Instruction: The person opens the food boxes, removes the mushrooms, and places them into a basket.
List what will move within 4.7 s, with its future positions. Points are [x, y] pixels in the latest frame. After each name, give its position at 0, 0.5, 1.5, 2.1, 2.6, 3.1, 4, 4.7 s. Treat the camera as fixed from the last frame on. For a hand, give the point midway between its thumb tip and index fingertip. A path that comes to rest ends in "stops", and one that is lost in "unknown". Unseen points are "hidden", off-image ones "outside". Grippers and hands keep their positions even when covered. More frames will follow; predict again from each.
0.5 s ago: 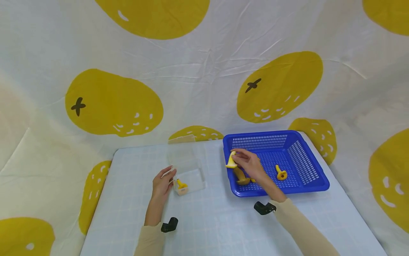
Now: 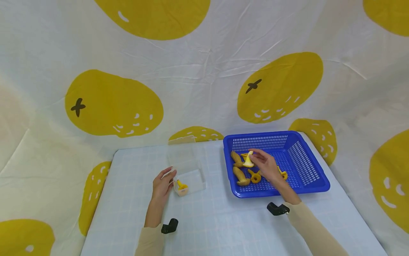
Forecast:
pale yellow mushroom: [249, 160] [262, 161] [262, 161] hidden hidden [264, 162] stops
right hand: [250, 154] [264, 154] [264, 160] [257, 157] [240, 155] [221, 155] [192, 167] [180, 182]

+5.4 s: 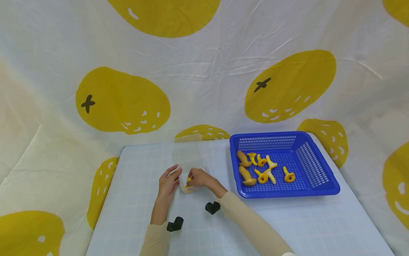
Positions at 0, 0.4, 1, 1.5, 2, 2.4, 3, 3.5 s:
bright yellow chanterelle mushroom: [189, 181] [190, 180] [194, 177] [202, 174] [214, 170] [226, 167] [252, 167] [270, 168]
right hand: [187, 183] [187, 182] [192, 172] [199, 167] [213, 164] [226, 161] [254, 161] [272, 162]

